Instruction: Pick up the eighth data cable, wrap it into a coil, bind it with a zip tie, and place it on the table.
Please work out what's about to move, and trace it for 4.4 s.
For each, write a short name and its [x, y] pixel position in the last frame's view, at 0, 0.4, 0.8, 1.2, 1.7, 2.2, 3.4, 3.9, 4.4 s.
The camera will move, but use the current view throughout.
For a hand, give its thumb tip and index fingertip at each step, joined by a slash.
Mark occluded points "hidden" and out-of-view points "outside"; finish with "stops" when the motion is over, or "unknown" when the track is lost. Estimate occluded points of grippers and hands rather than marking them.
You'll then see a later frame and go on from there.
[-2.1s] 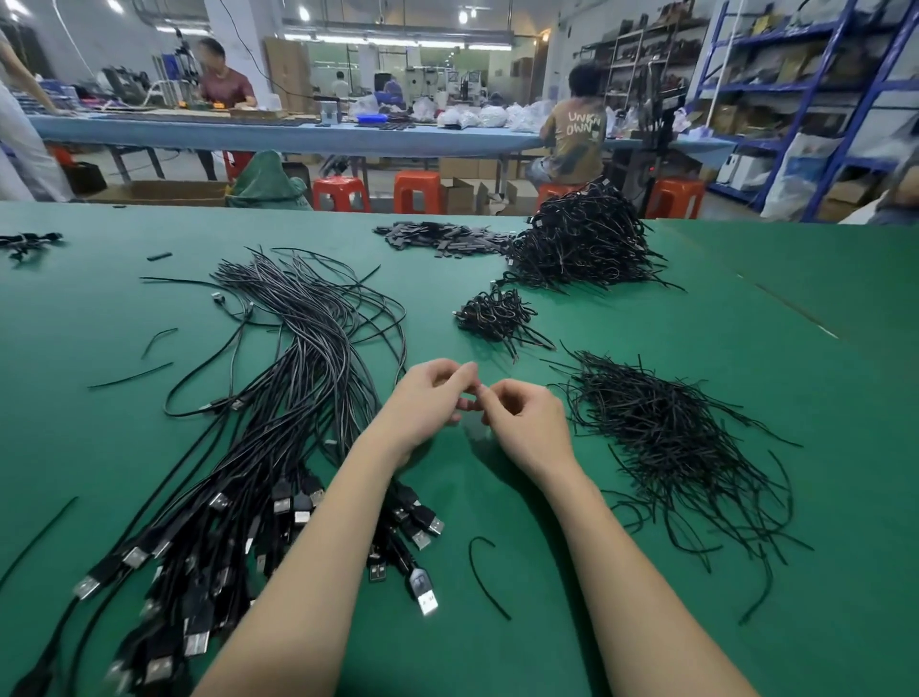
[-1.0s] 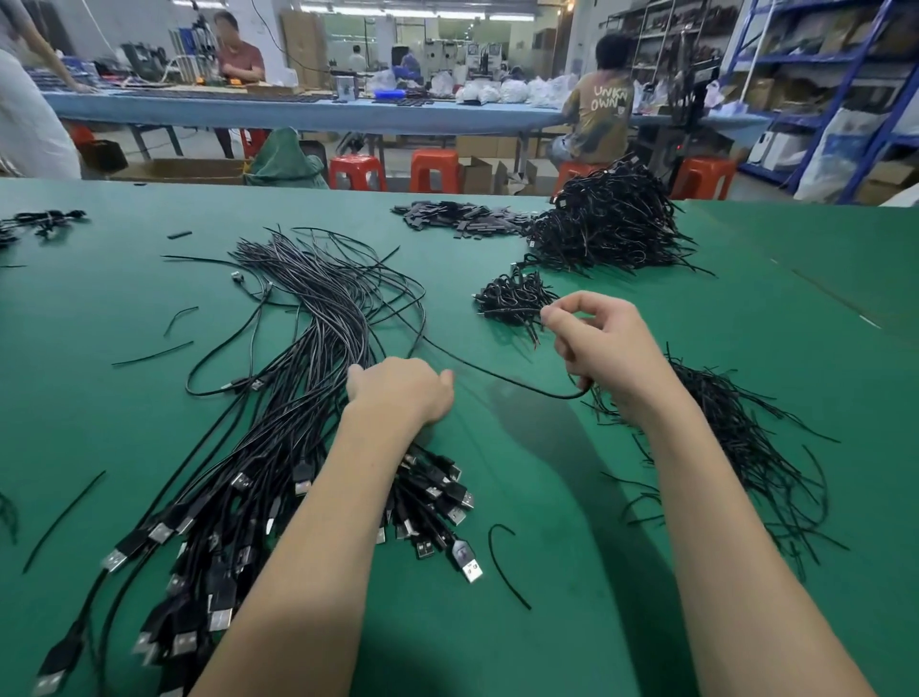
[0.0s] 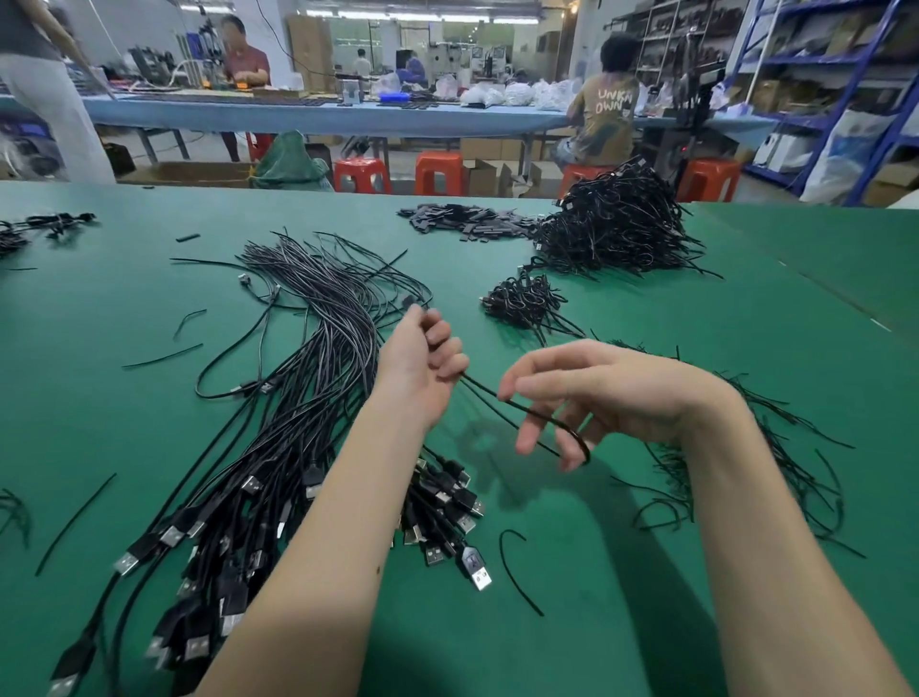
black USB data cable: [553, 424] [541, 390] [579, 409] [552, 386] [494, 360] [527, 331] [486, 350] [492, 333] [522, 356]
left hand: [421, 305]/[437, 319] [479, 288]/[491, 311] [535, 339]/[551, 384] [510, 327]/[543, 362] [475, 285]/[525, 286] [512, 327]/[537, 355] [482, 330]/[515, 342] [485, 306]/[520, 318] [505, 314]/[515, 332]
right hand: [511, 388]/[506, 399] [546, 359]/[545, 360] [552, 344]/[555, 347] [531, 327]/[540, 320] [520, 406]/[526, 429] [543, 319]/[544, 317] [522, 328]/[510, 341] [497, 364]/[497, 402] [547, 314]/[525, 320]

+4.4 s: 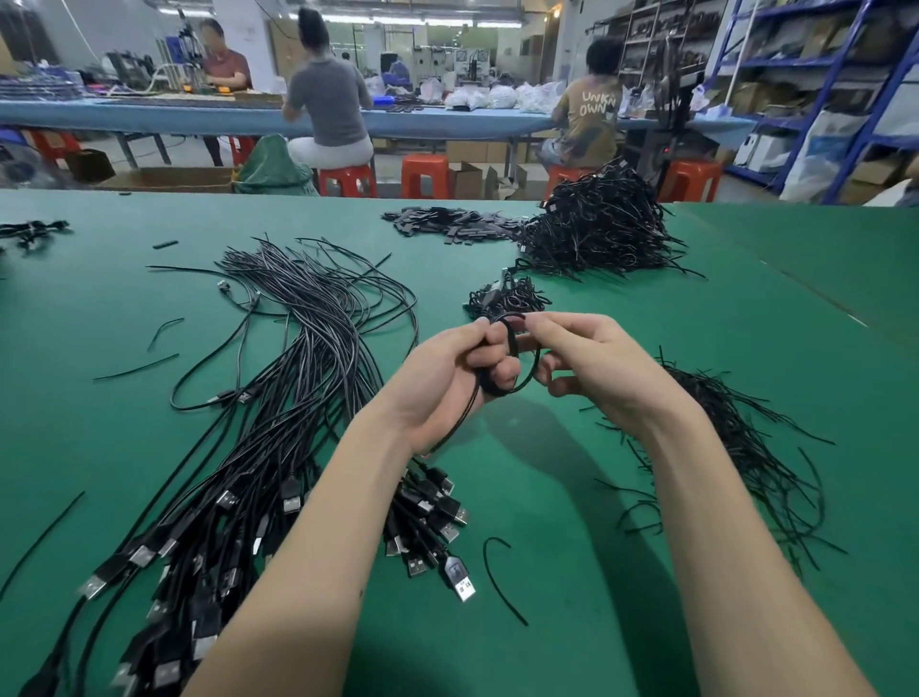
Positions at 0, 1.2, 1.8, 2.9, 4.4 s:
black USB data cable: [504, 361] [518, 338] [508, 353] [516, 361] [501, 349]
black zip tie: hidden hidden hidden [571, 398] [511, 350]
left hand: [486, 318]/[495, 336] [508, 355]/[518, 349] [495, 354]/[495, 353] [503, 357]/[503, 356] [489, 349]/[490, 354]
right hand: [527, 317]/[506, 324] [512, 320]/[509, 328] [594, 376]/[588, 379] [598, 413]/[600, 409] [522, 347]/[516, 342]

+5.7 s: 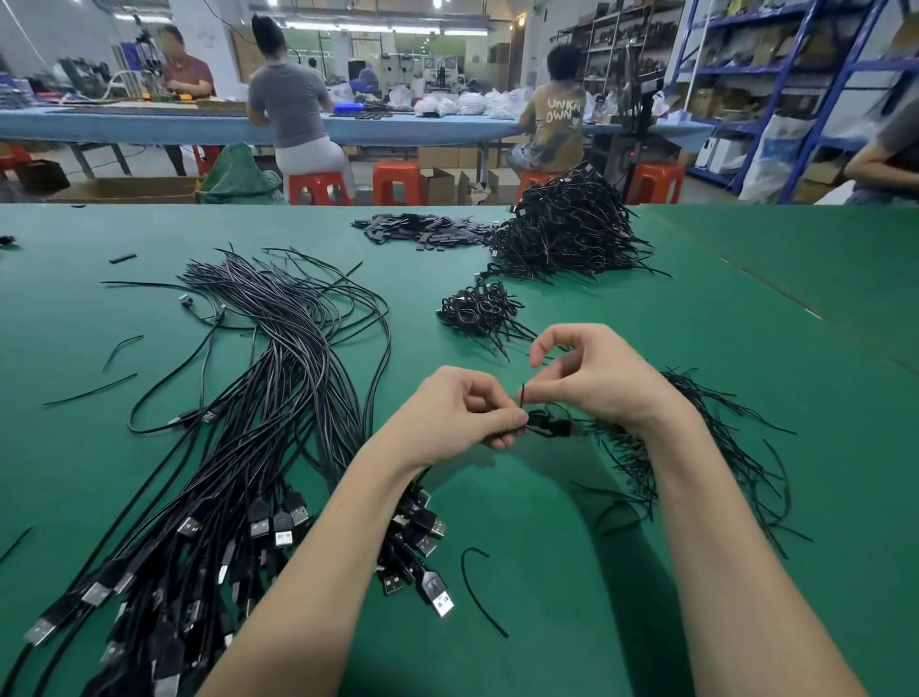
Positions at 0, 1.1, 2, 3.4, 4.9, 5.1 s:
black USB data cable: [536, 421] [475, 371] [488, 346] [449, 352] [447, 362] [446, 367]
black zip tie: [523, 397] [488, 353] [496, 349] [462, 344] [458, 363] [455, 366]
left hand: [520, 418]/[511, 425] [475, 341]/[485, 349] [491, 357]/[493, 328] [456, 341]/[454, 327] [454, 355]/[451, 349] [456, 359]/[453, 356]
right hand: [518, 398]/[534, 371] [495, 358]/[498, 353] [496, 362]/[494, 348] [471, 347]/[476, 348] [463, 369]/[464, 360] [462, 371]/[464, 370]

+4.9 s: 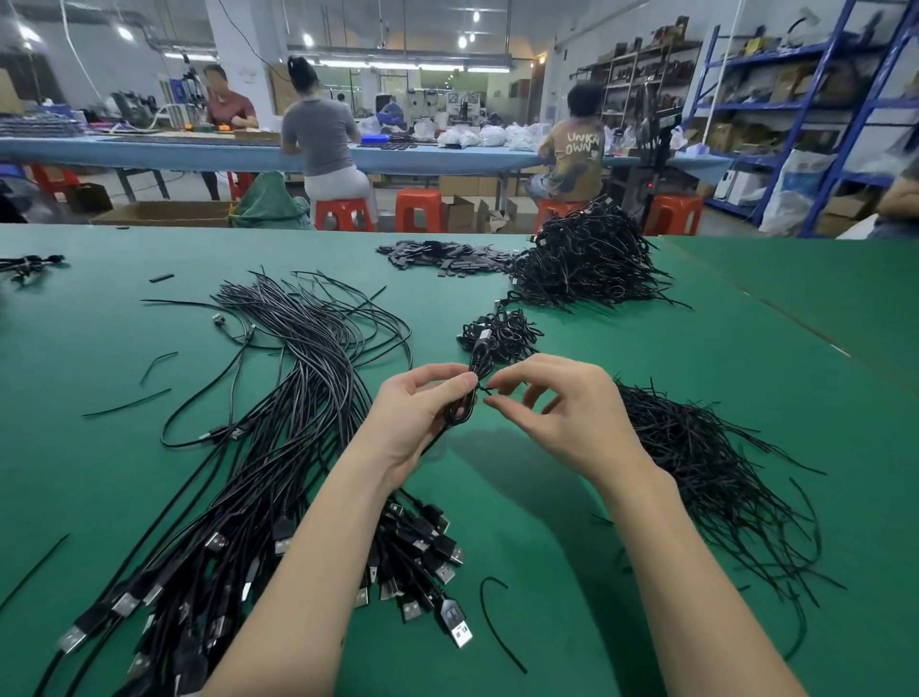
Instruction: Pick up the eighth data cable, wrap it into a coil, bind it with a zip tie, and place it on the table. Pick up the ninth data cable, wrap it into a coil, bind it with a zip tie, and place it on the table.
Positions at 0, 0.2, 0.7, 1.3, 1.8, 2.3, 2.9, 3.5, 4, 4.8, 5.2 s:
black USB data cable: [470, 387] [469, 392] [477, 384] [472, 331] [484, 334] [476, 335] stops
black USB data cable: hidden hidden hidden hidden hidden hidden [407, 502] [501, 428] [495, 439] [490, 405] [469, 422]
left hand: [477, 380]/[473, 374] [479, 384]/[475, 381] [483, 396]/[487, 374] [463, 324]/[465, 344] [499, 348]/[483, 351] [489, 365]/[485, 377] [469, 384]/[475, 425] [525, 385]/[514, 437] [425, 321]/[416, 334] [438, 334]/[481, 337] [484, 355]/[536, 389]
right hand: [486, 394]/[487, 386] [485, 397]/[487, 396] [506, 377]/[494, 394] [482, 395]/[474, 422] [491, 403]/[480, 422] [488, 408]/[477, 427] [421, 523]/[435, 513] [544, 327]/[506, 357] [491, 410]/[466, 431] [487, 399]/[497, 399] [512, 426]/[521, 403]

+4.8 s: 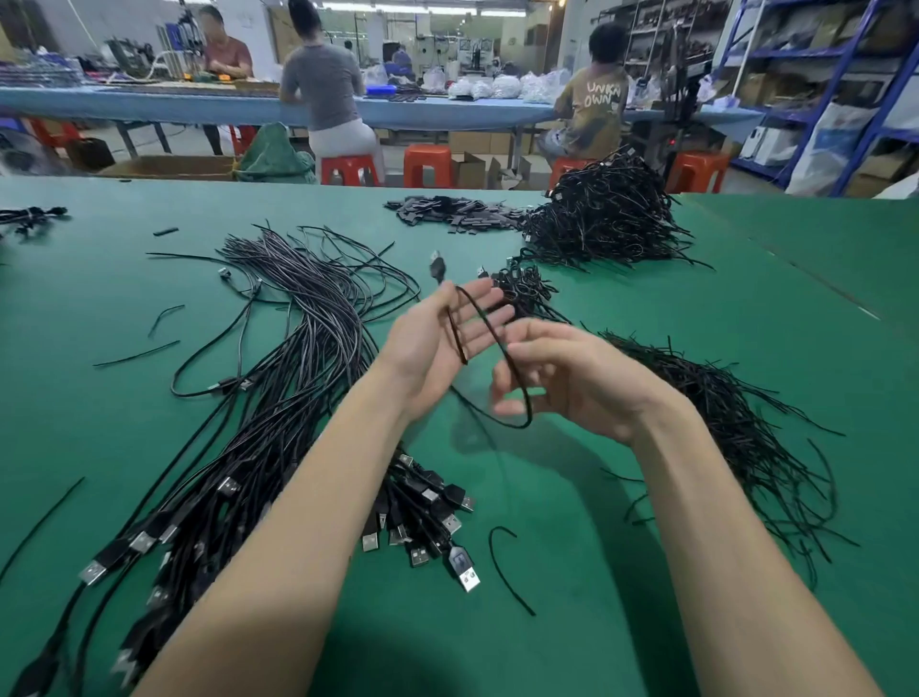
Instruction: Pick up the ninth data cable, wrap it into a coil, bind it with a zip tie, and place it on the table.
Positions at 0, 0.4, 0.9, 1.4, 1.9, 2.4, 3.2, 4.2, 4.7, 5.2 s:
black USB data cable: [503, 359] [480, 377] [479, 354] [474, 361] [470, 341] [497, 355] [511, 341] [537, 346] [505, 347] [504, 347]
black zip tie: hidden hidden hidden hidden hidden hidden hidden hidden [580, 396] [550, 338]
left hand: [449, 286]/[494, 291] [497, 307]/[551, 344] [487, 307]/[522, 331] [488, 311]/[540, 347] [459, 297]/[507, 310] [488, 300]/[479, 326] [503, 314]/[518, 334] [530, 327]/[532, 333] [495, 338]/[495, 342] [489, 338]/[490, 343]
right hand: [499, 353]/[510, 353] [524, 383]/[533, 360] [515, 322]/[524, 318] [511, 384]/[532, 386] [492, 370]/[480, 370] [518, 329]/[511, 333] [528, 315]/[522, 316] [534, 314]/[541, 337] [568, 398]/[591, 394] [554, 357]/[564, 355]

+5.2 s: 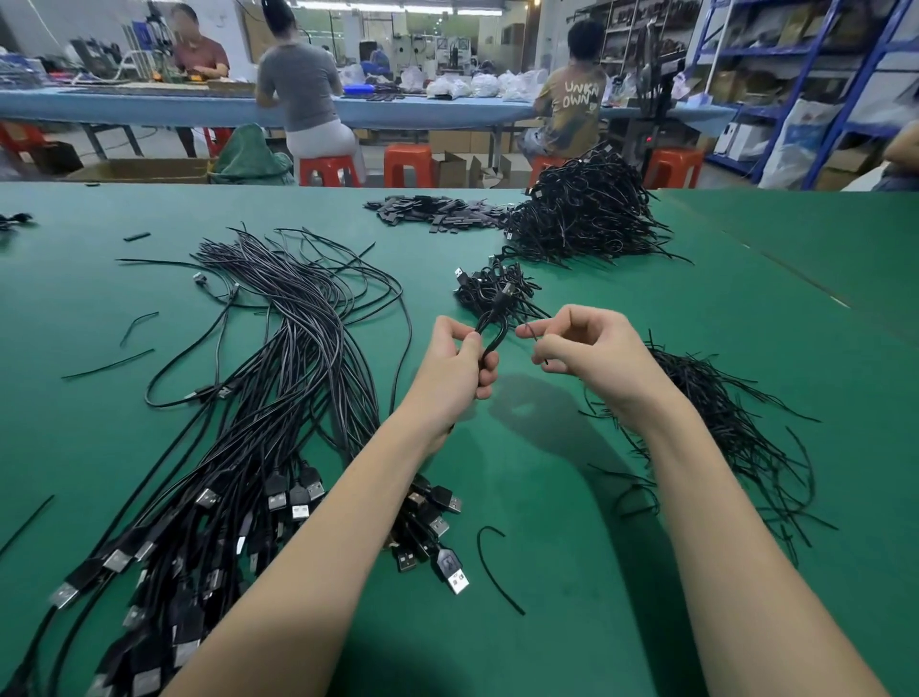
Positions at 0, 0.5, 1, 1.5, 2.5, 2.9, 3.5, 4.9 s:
black USB data cable: [487, 345] [498, 347] [490, 345] [488, 355] [499, 339] [534, 405] [494, 338] [473, 345]
black zip tie: [533, 335] [508, 341] [496, 336] [493, 349] [511, 338] [540, 377] [496, 339] [485, 333]
left hand: [472, 337]/[474, 342] [496, 342]/[495, 347] [489, 335]/[489, 339] [476, 335]/[479, 347] [498, 331]/[507, 336] [535, 394]/[523, 401] [496, 347]/[487, 340] [490, 326]/[472, 315]
right hand: [537, 354]/[547, 351] [517, 361]/[527, 359] [515, 344]/[496, 338] [511, 349]/[484, 341] [523, 347]/[540, 332] [540, 388]/[559, 354] [501, 326]/[544, 317] [483, 339]/[485, 336]

